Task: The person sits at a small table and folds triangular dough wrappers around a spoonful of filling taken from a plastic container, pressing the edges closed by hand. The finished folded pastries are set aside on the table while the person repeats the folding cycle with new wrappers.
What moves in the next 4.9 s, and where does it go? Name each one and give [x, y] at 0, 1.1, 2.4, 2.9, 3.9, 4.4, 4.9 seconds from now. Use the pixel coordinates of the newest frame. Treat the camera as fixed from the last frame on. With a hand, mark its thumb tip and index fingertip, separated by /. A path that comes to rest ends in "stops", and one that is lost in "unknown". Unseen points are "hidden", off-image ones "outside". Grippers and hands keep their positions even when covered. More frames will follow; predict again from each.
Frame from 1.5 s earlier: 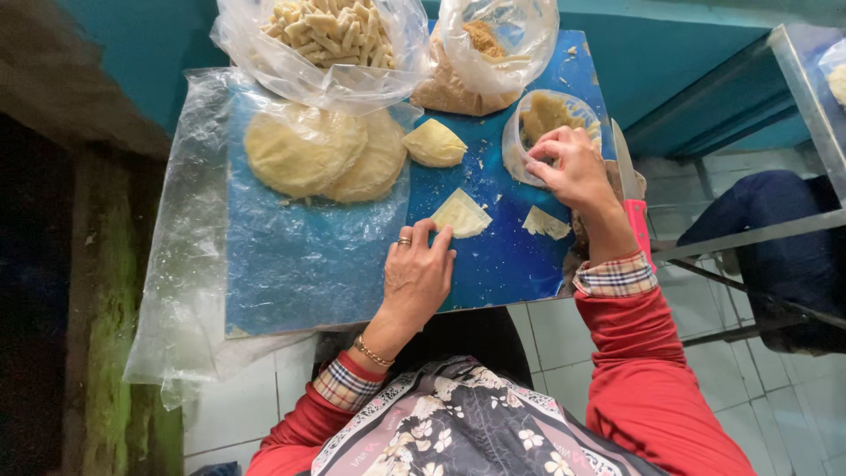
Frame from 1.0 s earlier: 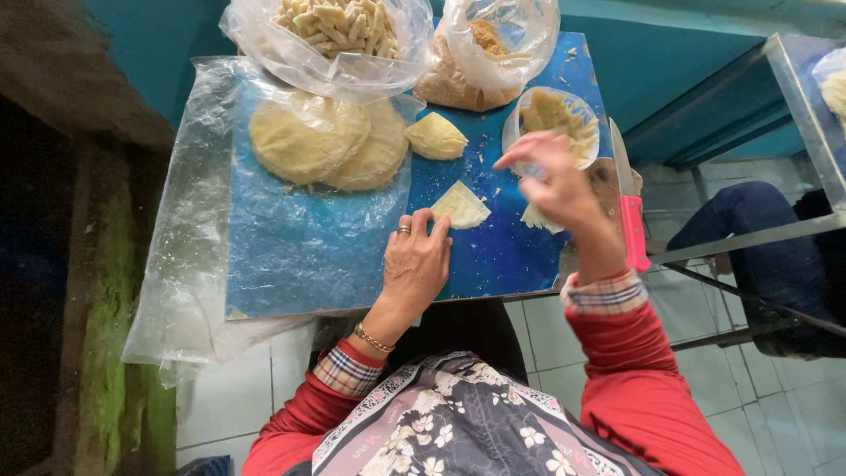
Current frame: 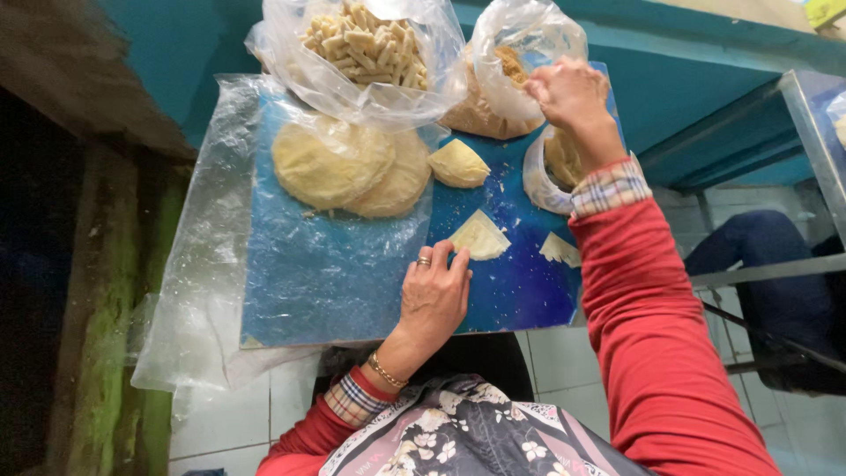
small plastic spoon: [525, 79] [520, 175] [561, 88] [534, 82] stops
left hand: [468, 275]/[466, 255] [470, 270]/[470, 249] [457, 261]/[454, 252] [460, 257]/[452, 253] [460, 248]/[455, 241] [459, 245]/[453, 244] [470, 247]/[467, 242]
right hand: [526, 87]/[529, 83] [549, 174]/[543, 177] [590, 93]/[590, 94] [514, 197]/[516, 196] [484, 257]/[489, 245] [483, 256]/[484, 241] [478, 262]/[481, 243]

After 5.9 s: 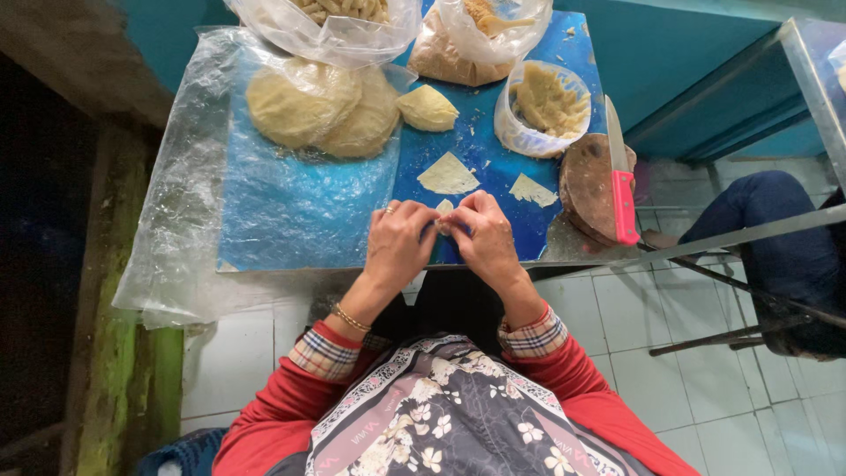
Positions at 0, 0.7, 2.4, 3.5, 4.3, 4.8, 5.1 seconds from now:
left hand: [435, 226]/[436, 218] [438, 223]/[438, 223] [434, 224]/[438, 222] [424, 207]/[431, 184] stops
right hand: [445, 225]/[450, 218] [452, 229]/[448, 220] [452, 232]/[447, 214] outside [543, 148]/[558, 138] [479, 177]/[445, 155] [506, 107]/[482, 96]

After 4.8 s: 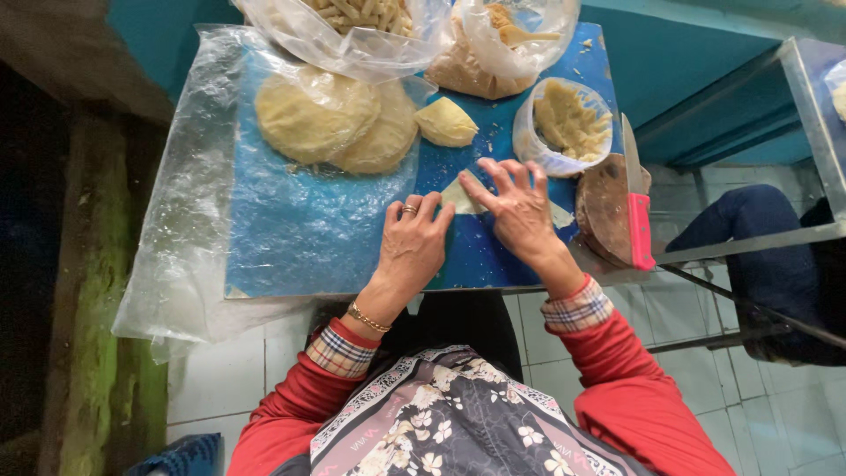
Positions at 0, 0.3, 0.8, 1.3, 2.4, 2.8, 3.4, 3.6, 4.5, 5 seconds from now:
small plastic spoon: [525, 36] [525, 36] [496, 13] [541, 51] [487, 189] [522, 155] hidden hidden hidden hidden
left hand: [439, 229]/[449, 207] [438, 231]/[449, 206] [440, 235]/[448, 207] [444, 223]/[452, 204] [454, 215]/[465, 194] [441, 215]/[447, 196] [437, 209]/[434, 197] [440, 211]/[433, 204] [455, 199]/[453, 193] [445, 200]/[449, 195]
right hand: [495, 197]/[462, 174] [526, 128]/[503, 115] [503, 29]/[500, 29] [559, 58]/[555, 63] [506, 192]/[496, 180] [547, 152]/[544, 145] [520, 29]/[523, 16] [502, 145]/[504, 148] [468, 205]/[475, 184] [462, 207]/[461, 196]

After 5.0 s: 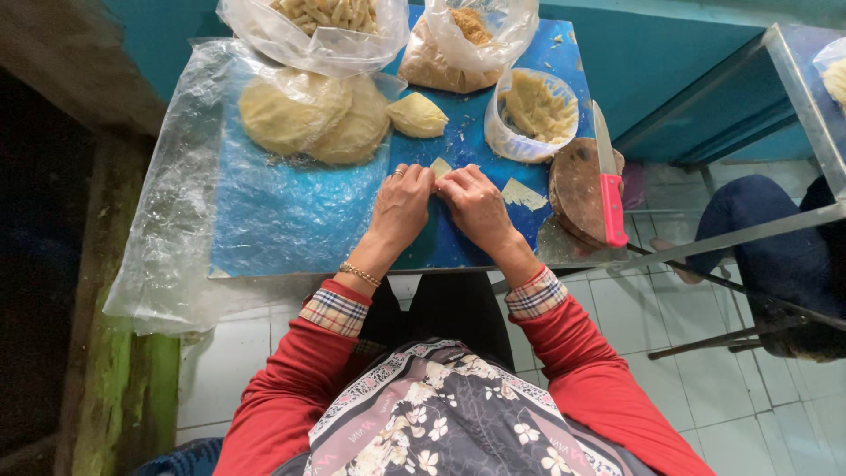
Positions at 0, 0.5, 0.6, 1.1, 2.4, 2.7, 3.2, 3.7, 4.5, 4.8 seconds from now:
triangular dough wrapper: [439, 173] [438, 197] [438, 196] [439, 198] [436, 195] [435, 193] hidden hidden hidden hidden
small bunch of triangular dough wrappers: hidden hidden hidden hidden hidden hidden hidden [418, 113] [419, 167] [423, 175]
left hand: [424, 192]/[428, 187] [429, 199]/[425, 197] [429, 197]/[422, 194] [438, 211]/[430, 212] [428, 205]/[431, 202] [431, 197]/[428, 194] [417, 202]/[425, 185] [423, 206]/[429, 192] [415, 174]/[427, 167] [407, 174]/[418, 168]
right hand: [440, 197]/[438, 186] [440, 206]/[443, 201] [439, 215]/[440, 206] [442, 208]/[447, 204] [443, 205]/[441, 195] [441, 209]/[439, 183] [436, 59]/[434, 56] [418, 116]/[423, 105] [434, 182]/[434, 173] [466, 161]/[459, 160]

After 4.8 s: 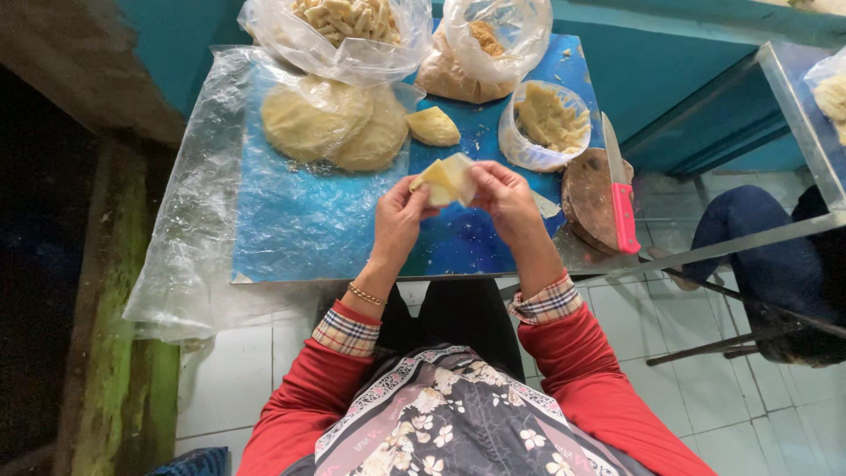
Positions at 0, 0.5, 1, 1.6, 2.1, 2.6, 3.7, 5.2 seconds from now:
small bunch of triangular dough wrappers: [438, 182] [418, 168] [446, 176] [421, 184] [449, 196] [449, 200] [450, 208] [420, 217]
triangular dough wrapper: [461, 176] [446, 191] [457, 184] stops
triangular dough wrapper: hidden hidden hidden [508, 190] hidden hidden hidden [451, 205]
left hand: [423, 182]/[432, 176] [406, 174]/[417, 164] [434, 187]/[446, 178] [415, 181]/[426, 178] [451, 201]/[451, 201] [451, 202]/[450, 204] [445, 199]/[451, 201] [423, 213]/[428, 210]
right hand: [480, 170]/[473, 168] [455, 207]/[458, 184] [445, 193]/[450, 183] [532, 185]/[527, 177] [467, 199]/[469, 195] [467, 200]/[465, 199] [474, 202]/[477, 197] [474, 214]/[472, 211]

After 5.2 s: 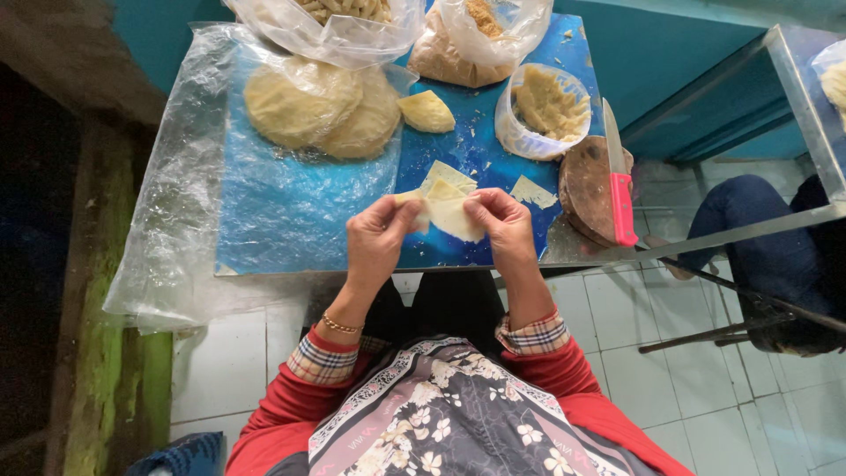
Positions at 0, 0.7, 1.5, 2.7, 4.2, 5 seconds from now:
small bunch of triangular dough wrappers: [412, 208] [400, 214] [430, 228] [453, 235] stops
triangular dough wrapper: [457, 218] [437, 248] [448, 214] stops
left hand: [415, 203]/[420, 200] [396, 210]/[400, 200] [426, 223]/[431, 214] [443, 235]/[446, 225] [442, 234]/[439, 227] [433, 235]/[433, 230]
right hand: [469, 204]/[467, 200] [448, 235]/[445, 226] [454, 212]/[460, 190] [466, 233]/[464, 222] [552, 155]/[558, 143] [478, 218]/[436, 207]

